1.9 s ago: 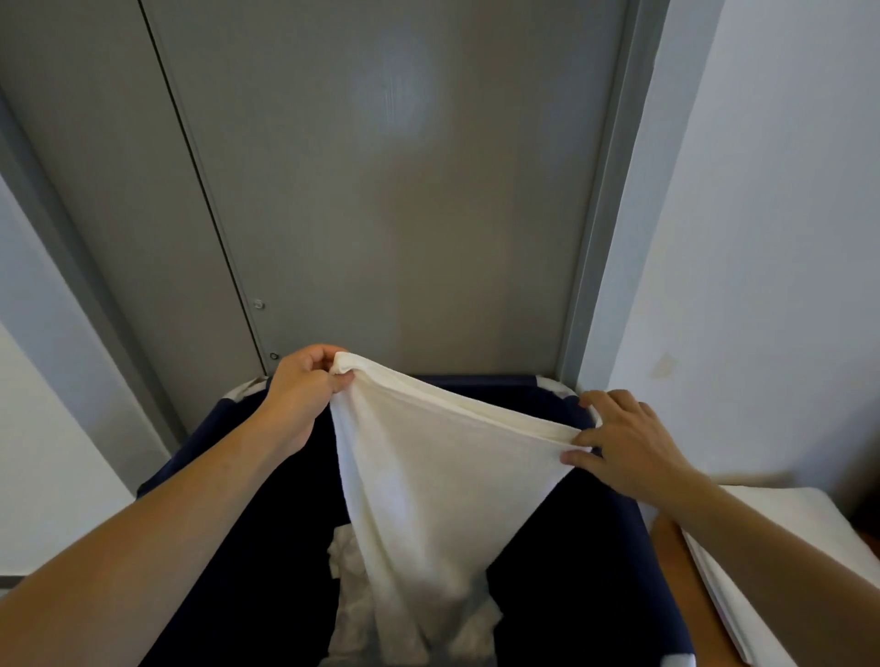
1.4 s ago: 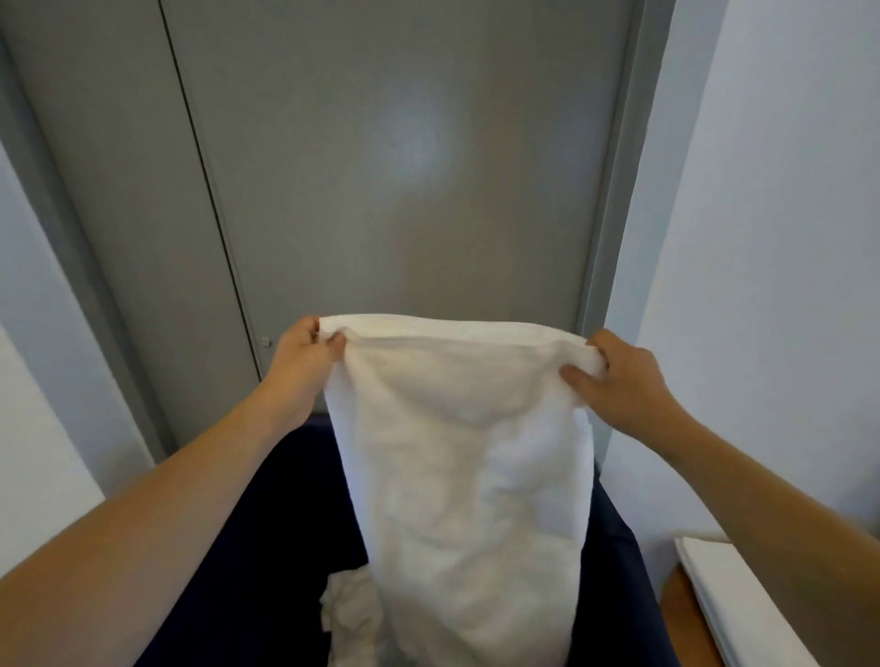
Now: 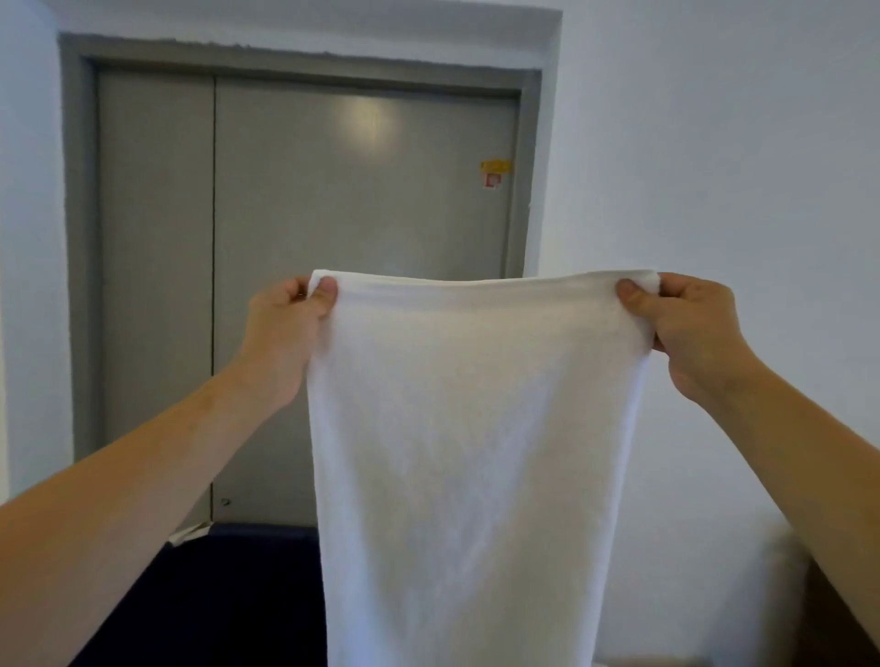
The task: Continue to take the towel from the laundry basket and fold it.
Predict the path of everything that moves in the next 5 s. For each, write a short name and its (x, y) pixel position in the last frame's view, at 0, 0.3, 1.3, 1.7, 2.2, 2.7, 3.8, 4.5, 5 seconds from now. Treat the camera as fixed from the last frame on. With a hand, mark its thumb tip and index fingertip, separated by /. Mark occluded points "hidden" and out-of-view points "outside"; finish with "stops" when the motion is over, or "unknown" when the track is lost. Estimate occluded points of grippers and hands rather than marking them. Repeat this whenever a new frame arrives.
white towel: (474, 474) (607, 498) (730, 512) (733, 521) outside outside outside outside outside
left hand: (333, 280)/(339, 297) (449, 275)/(454, 295) (648, 348)/(651, 356) (668, 435)/(676, 441) outside outside outside outside outside
right hand: (618, 288)/(617, 288) (836, 266)/(831, 281) (879, 363)/(877, 361) outside outside outside outside outside outside

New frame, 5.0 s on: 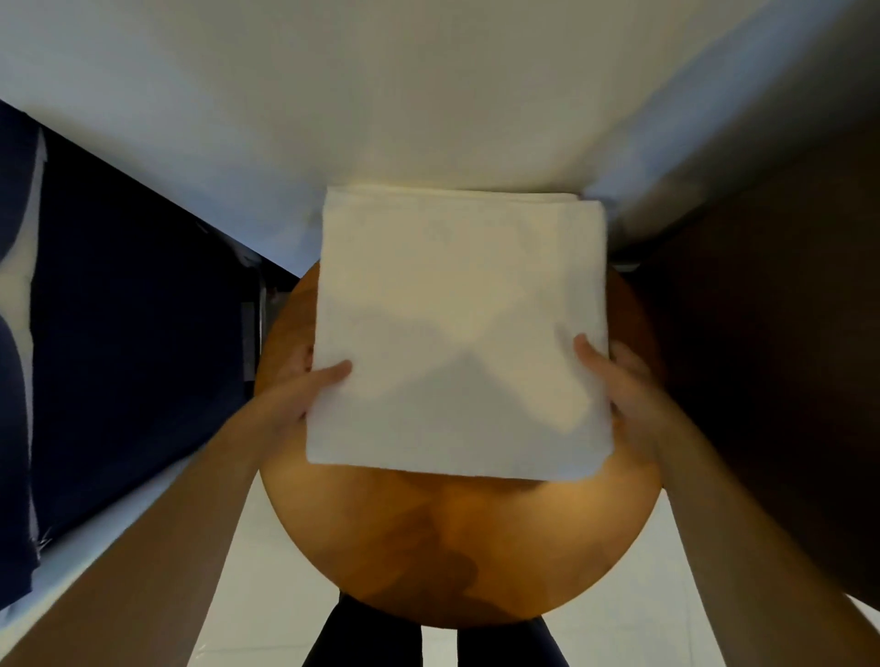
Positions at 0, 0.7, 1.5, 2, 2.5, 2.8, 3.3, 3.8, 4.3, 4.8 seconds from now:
white towel: (31, 328) (31, 328) (31, 328) (31, 328) (31, 328) (31, 328) (31, 328) (31, 328) outside outside
left hand: (357, 355)/(336, 331) (366, 425)/(335, 406) (51, 543)/(84, 494) outside outside outside outside (42, 440)/(54, 433) (34, 428)/(46, 416) outside
right hand: (573, 334)/(570, 336) (546, 440)/(572, 421) (348, 596)/(398, 542) outside outside outside (93, 403)/(131, 393) (106, 385)/(119, 374) (90, 376)/(95, 385) outside

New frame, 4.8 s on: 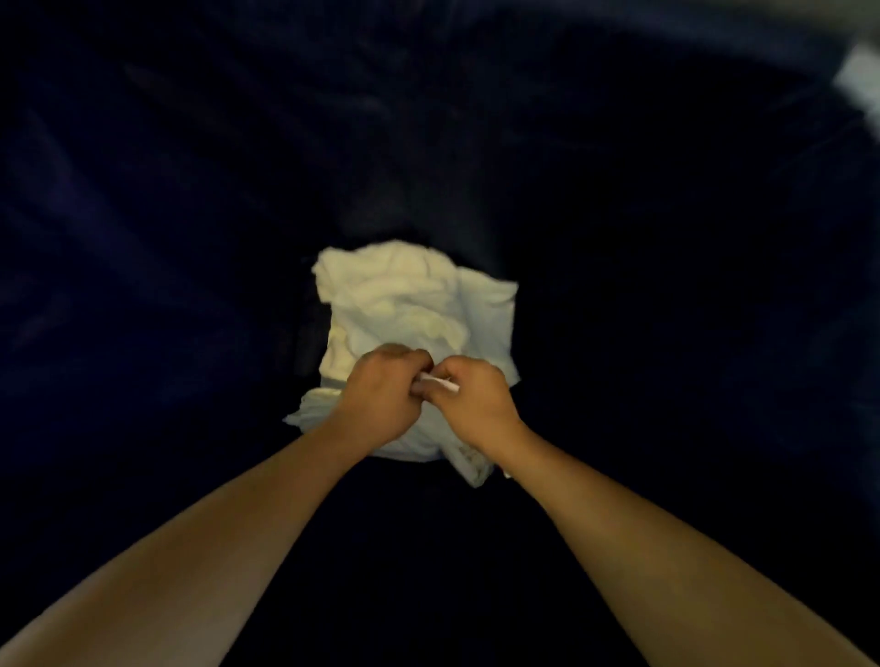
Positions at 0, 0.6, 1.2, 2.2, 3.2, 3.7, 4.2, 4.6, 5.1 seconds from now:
white towel: (410, 323) (632, 344) hidden hidden hidden hidden outside outside hidden

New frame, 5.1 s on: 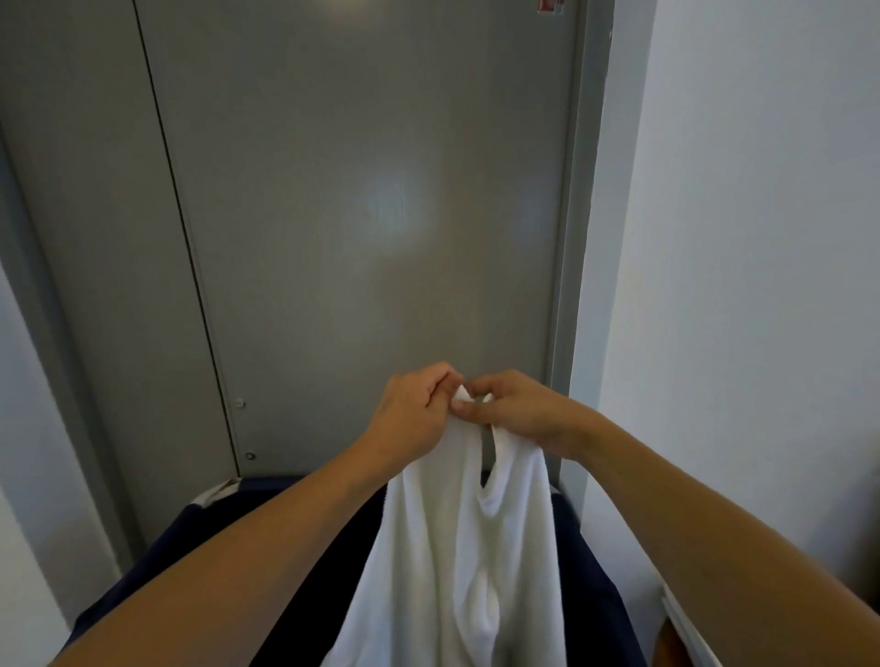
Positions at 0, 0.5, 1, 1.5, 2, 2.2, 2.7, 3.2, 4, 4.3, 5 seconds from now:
white towel: (461, 543) (483, 530) (475, 552) (470, 554) (501, 552) (496, 545) (457, 552) (472, 536) (453, 552) (450, 533) (461, 544)
left hand: (450, 373)/(456, 397) (416, 446)/(410, 475) (455, 381)/(455, 406) (459, 401)/(449, 431) (427, 468)/(413, 492) (411, 425)/(410, 448) (463, 382)/(469, 403) (407, 430)/(402, 450) (450, 413)/(447, 436) (395, 414)/(391, 434) (408, 432)/(390, 456)
right hand: (448, 400)/(447, 410) (498, 334)/(515, 355) (468, 407)/(461, 391) (470, 389)/(481, 406) (525, 359)/(542, 381) (538, 361)/(551, 389) (465, 399)/(471, 421) (522, 353)/(531, 383) (466, 392)/(475, 411) (511, 376)/(527, 402) (504, 407)/(500, 419)

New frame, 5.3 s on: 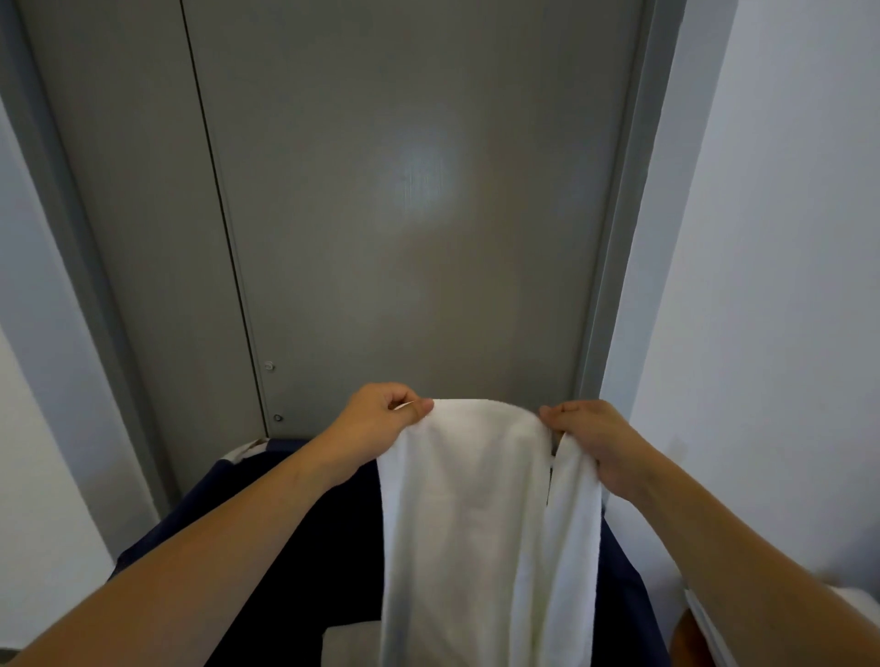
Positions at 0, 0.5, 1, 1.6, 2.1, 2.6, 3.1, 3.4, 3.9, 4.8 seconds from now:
white towel: (484, 536) (484, 658) outside outside outside outside outside (462, 638) (455, 527) (401, 505)
left hand: (430, 400)/(418, 423) (485, 522)/(481, 544) outside outside outside outside (452, 636)/(462, 628) (443, 522)/(459, 519) (422, 353)/(438, 348) (341, 316)/(355, 306)
right hand: (540, 412)/(540, 432) (517, 506)/(507, 528) outside/(484, 664) outside outside outside outside/(469, 653) (459, 564)/(464, 543) (433, 434)/(447, 434) (467, 534)/(479, 538)

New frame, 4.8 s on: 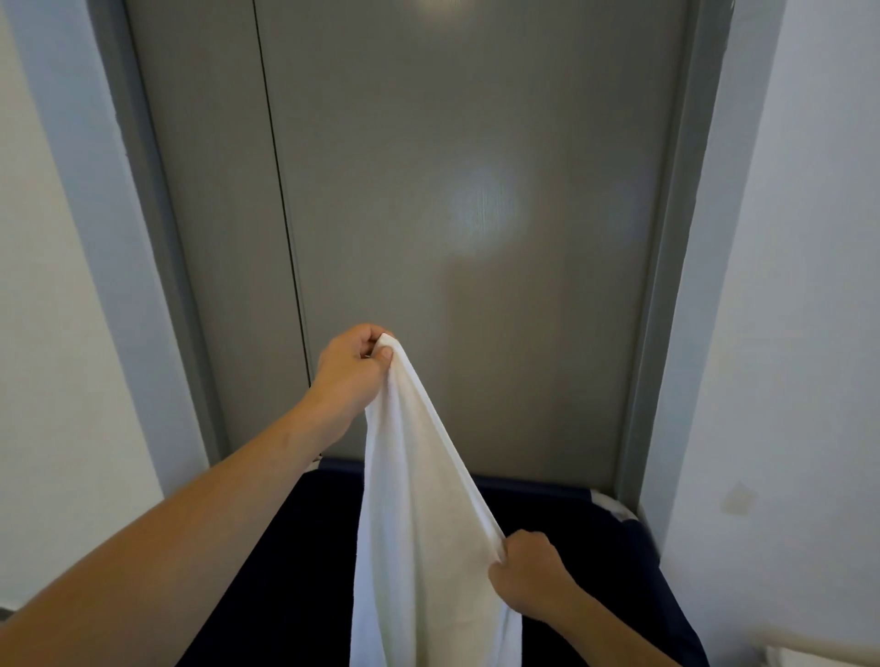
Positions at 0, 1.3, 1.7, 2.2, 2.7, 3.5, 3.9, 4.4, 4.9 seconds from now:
white towel: (429, 529) (482, 552) (480, 584) (457, 581) (438, 574) outside outside (496, 583) (529, 559)
left hand: (379, 346)/(392, 338) (352, 352)/(371, 384) (511, 462)/(501, 469) (471, 450)/(478, 457) (407, 426)/(412, 431) (439, 569)/(430, 580) (483, 590)/(483, 586) (495, 442)/(500, 443) (512, 438)/(532, 425)
right hand: (496, 566)/(508, 571) (559, 438)/(565, 433) (500, 450)/(506, 443) (506, 561)/(504, 573) (595, 597)/(592, 614) (534, 617)/(512, 600) (515, 611)/(492, 608) (500, 468)/(490, 464) (513, 428)/(533, 433)

